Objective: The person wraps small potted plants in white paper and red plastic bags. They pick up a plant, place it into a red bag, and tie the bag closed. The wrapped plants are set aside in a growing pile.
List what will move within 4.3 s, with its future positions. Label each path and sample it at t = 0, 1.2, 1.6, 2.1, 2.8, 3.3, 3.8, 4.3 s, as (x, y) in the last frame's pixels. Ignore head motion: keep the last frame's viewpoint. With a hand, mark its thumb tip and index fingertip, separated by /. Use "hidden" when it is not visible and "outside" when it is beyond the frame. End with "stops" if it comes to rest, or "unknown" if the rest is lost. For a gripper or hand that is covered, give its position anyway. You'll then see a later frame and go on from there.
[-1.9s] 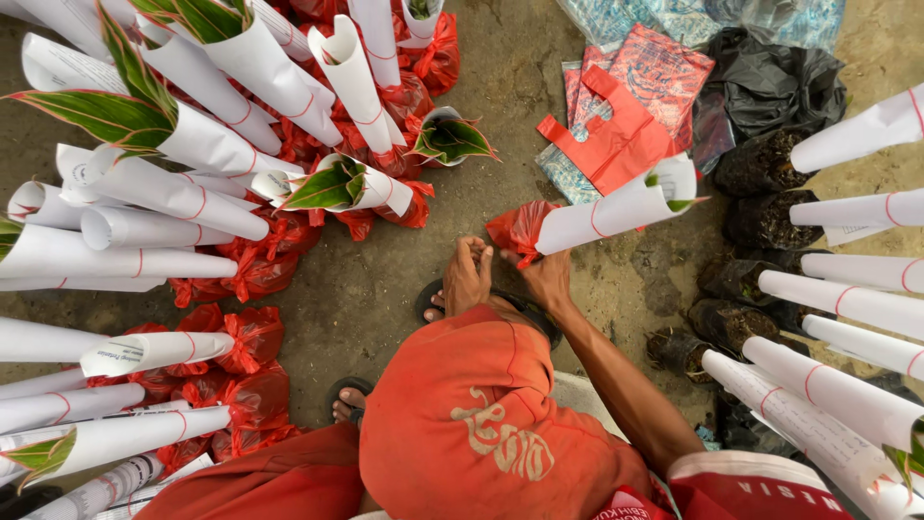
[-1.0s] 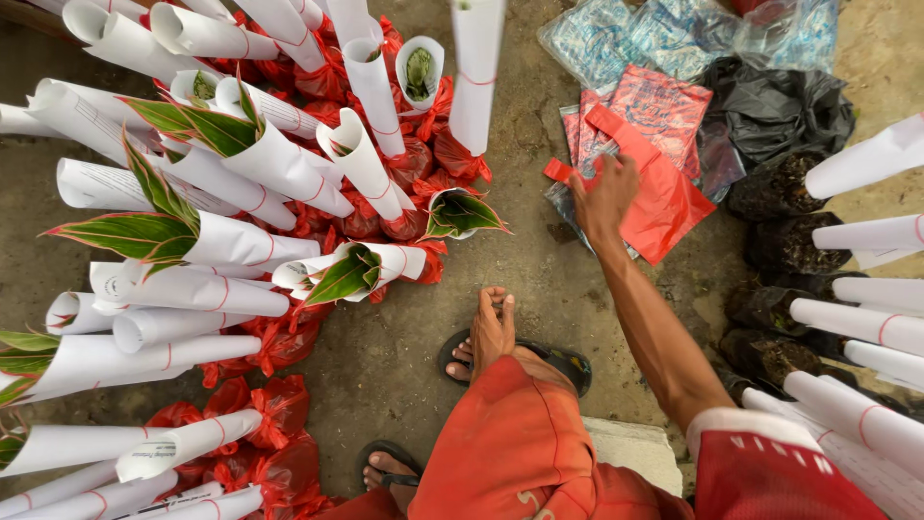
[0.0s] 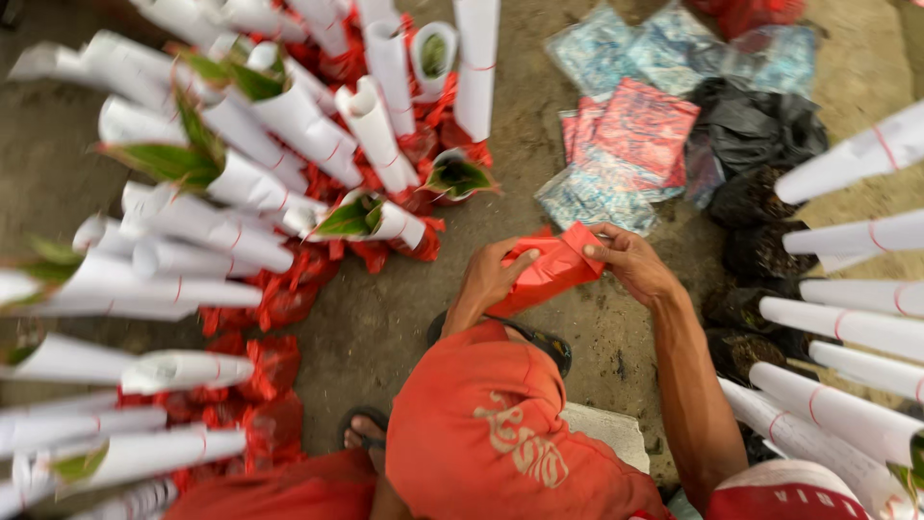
red plastic bag: (546, 270) (521, 270) (532, 281) (547, 237) (557, 246) (528, 244) (501, 231) (533, 246)
red plastic bag: (550, 269) (532, 268) (540, 281) (551, 234) (563, 244) (544, 252) (646, 143) (632, 136)
left hand: (535, 253)/(527, 249) (522, 239)/(519, 239) (524, 241)/(519, 242) (556, 263)/(538, 247) (535, 245)/(533, 243) (494, 232)/(499, 236) (507, 231)/(512, 234) (466, 233)/(479, 232)
right hand: (594, 236)/(578, 238) (558, 277)/(555, 251) (556, 270)/(555, 285) (558, 259)/(555, 250) (555, 255)/(555, 252) (575, 260)/(572, 277) (622, 213)/(618, 223) (596, 256)/(606, 253)

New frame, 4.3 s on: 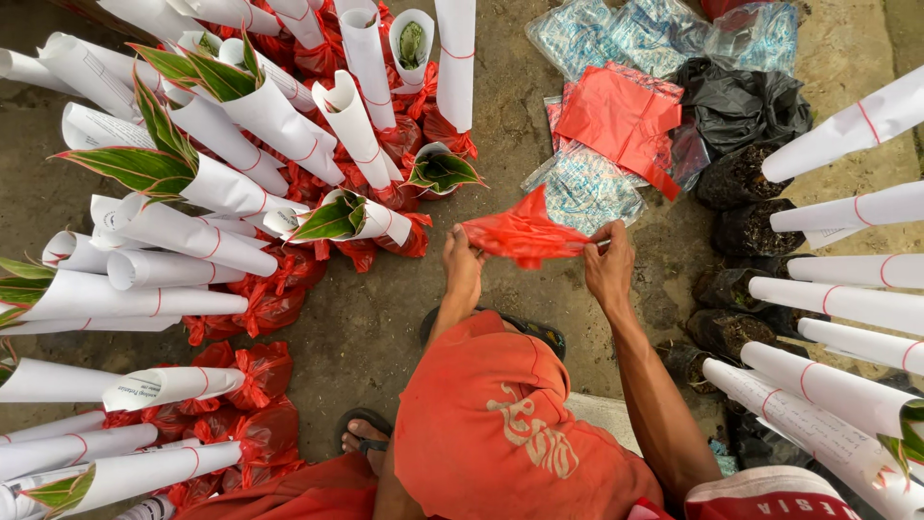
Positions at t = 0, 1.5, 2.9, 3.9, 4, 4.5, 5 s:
red plastic bag: (525, 234) (563, 273) (509, 251) (502, 251) (502, 251) (496, 243) (508, 251)
potted plant wrapped in white paper: (772, 403) (772, 403) (566, 199) (526, 217) (531, 215) (543, 243) (542, 222)
left hand: (457, 225)/(470, 224) (528, 263)/(516, 237) (497, 269)/(487, 221) (457, 244)/(440, 230) (459, 239)/(442, 224) (493, 238)/(490, 241) (513, 273)/(517, 253)
right hand: (590, 241)/(599, 237) (616, 324)/(608, 346) (543, 238)/(531, 241) (560, 218)/(558, 211) (556, 229)/(563, 199) (567, 246)/(572, 232) (547, 265)/(543, 260)

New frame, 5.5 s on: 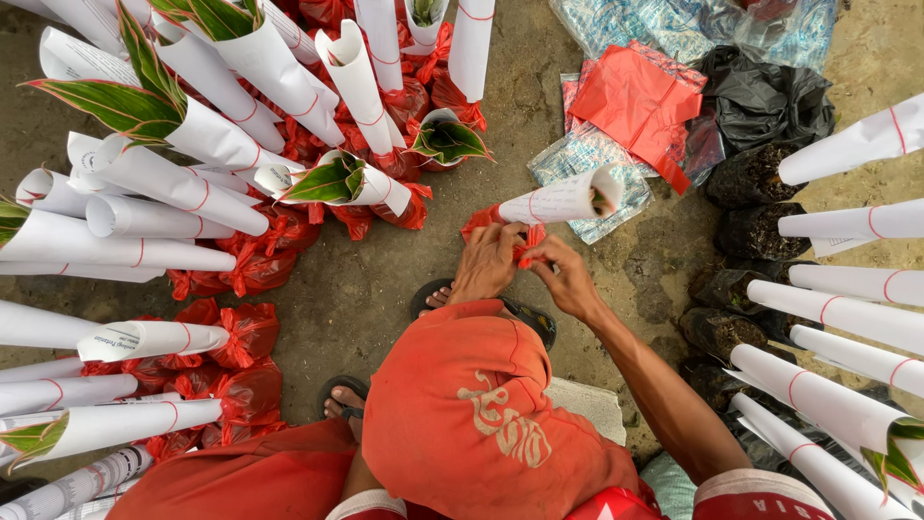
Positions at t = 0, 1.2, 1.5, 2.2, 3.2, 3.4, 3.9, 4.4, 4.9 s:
red plastic bag: (502, 234) (497, 222) (499, 219) (500, 217) (490, 221) (490, 221) (508, 230) (464, 209) (443, 192)
potted plant wrapped in white paper: (553, 202) (554, 216) (552, 207) (558, 224) (546, 226) (547, 230) (560, 206) (498, 174) (457, 146)
left hand: (516, 257)/(512, 232) (524, 252)/(515, 239) (510, 238)/(498, 245) (520, 241)/(511, 232) (510, 247)/(496, 246) (511, 249)/(496, 239) (499, 237)/(487, 241) (467, 244)/(459, 242) (472, 242)/(468, 243)
right hand: (528, 268)/(523, 263) (527, 241)/(522, 248) (539, 221)/(535, 213) (544, 247)/(551, 226) (520, 247)/(517, 240) (518, 251)/(517, 239) (556, 222)/(547, 221) (467, 218)/(485, 194) (604, 191)/(624, 181)

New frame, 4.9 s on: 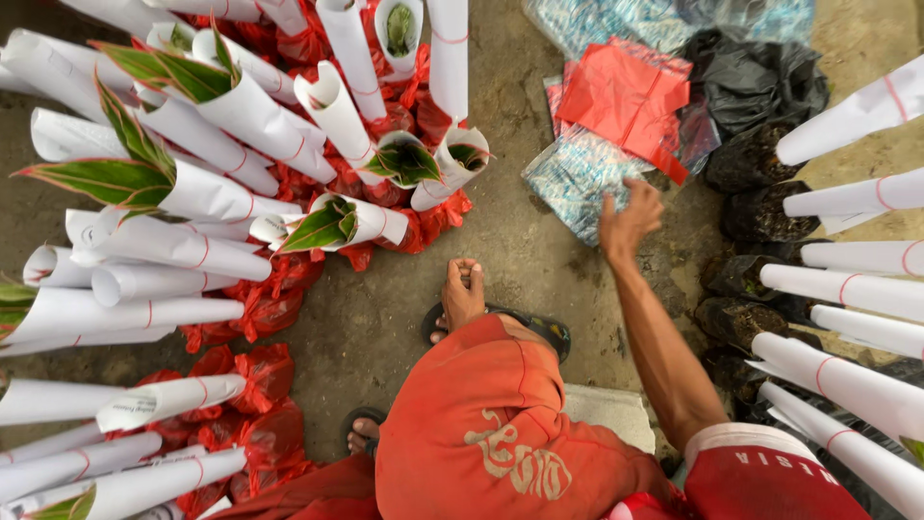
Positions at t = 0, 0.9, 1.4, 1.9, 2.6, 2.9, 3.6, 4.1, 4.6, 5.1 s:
red plastic bag: (624, 100) (585, 266) (552, 259) (562, 263) (556, 263) (544, 248) (572, 261) stops
left hand: (477, 261)/(473, 262) (551, 252)/(526, 203) (534, 232)/(523, 240) (539, 236)/(523, 223) (534, 236)/(531, 236) (518, 235)/(520, 230) (564, 286)/(531, 230) (555, 262)/(538, 224) (546, 285)/(541, 276) (529, 260)/(512, 221)
right hand: (604, 196)/(624, 184) (571, 243)/(571, 253) (565, 256)/(564, 253) (577, 240)/(583, 262) (576, 243)/(570, 250) (574, 244)/(573, 252) (620, 249)/(631, 240) (604, 248)/(609, 241) (567, 269)/(595, 231) (618, 254)/(610, 247)

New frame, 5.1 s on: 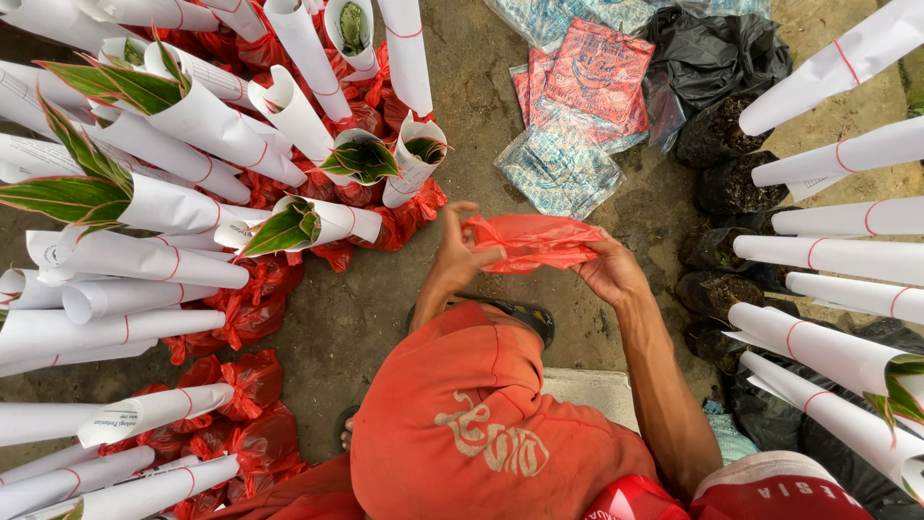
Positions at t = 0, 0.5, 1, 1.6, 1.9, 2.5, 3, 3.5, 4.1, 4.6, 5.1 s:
red plastic bag: (531, 241) (538, 254) (551, 259) (527, 234) (517, 228) (505, 230) (500, 244) (504, 229) stops
potted plant wrapped in white paper: (811, 253) (811, 253) (811, 253) (681, 208) (651, 196) (526, 182) (513, 179) (522, 183) stops
left hand: (497, 247)/(478, 210) (502, 250)/(495, 235) (505, 261)/(512, 263) (501, 253)/(502, 222) (492, 246)/(489, 215) (486, 253)/(473, 214) (491, 253)/(457, 249) (463, 218)/(454, 228) (507, 243)/(499, 229) (511, 258)/(505, 233) (506, 251)/(495, 237)
right hand: (587, 234)/(578, 227) (600, 231)/(580, 230) (697, 249)/(688, 255) (606, 266)/(583, 266) (577, 259)/(558, 252) (526, 243)/(510, 253) (538, 218)/(539, 209) (574, 191)/(575, 207) (525, 264)/(519, 258) (526, 249)/(524, 246) (510, 253)/(513, 253)

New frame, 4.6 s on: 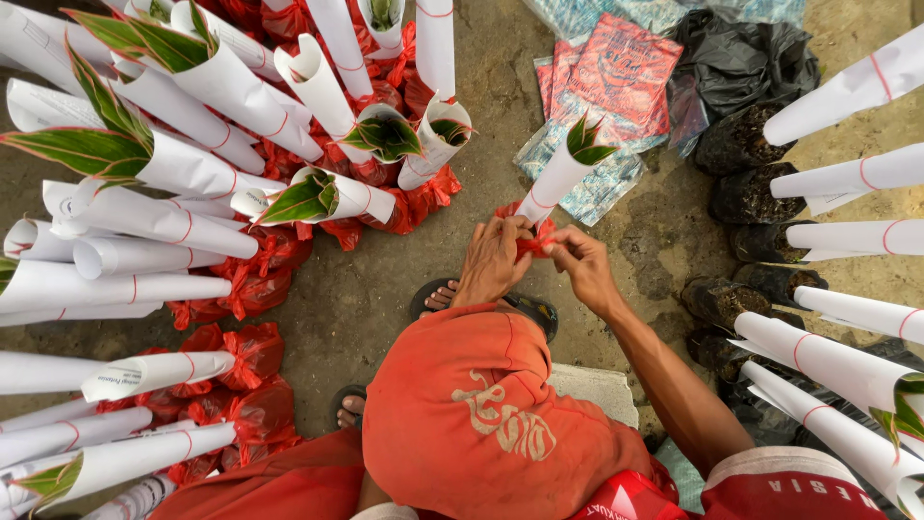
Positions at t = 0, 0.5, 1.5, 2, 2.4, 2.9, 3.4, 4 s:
red plastic bag: (528, 235) (527, 229) (518, 233) (515, 224) (522, 227) (530, 219) (517, 229) (512, 225)
left hand: (528, 253)/(525, 227) (524, 246)/(514, 231) (518, 244)/(515, 235) (527, 241)/(515, 250) (497, 239)/(482, 255) (527, 240)/(523, 235) (529, 251)/(522, 241) (525, 245)/(506, 247)
right hand: (545, 246)/(542, 243) (527, 248)/(529, 249) (529, 262)/(528, 272) (539, 246)/(531, 243) (565, 220)/(570, 227) (560, 236)/(564, 230) (543, 263)/(536, 255) (531, 245)/(534, 251)

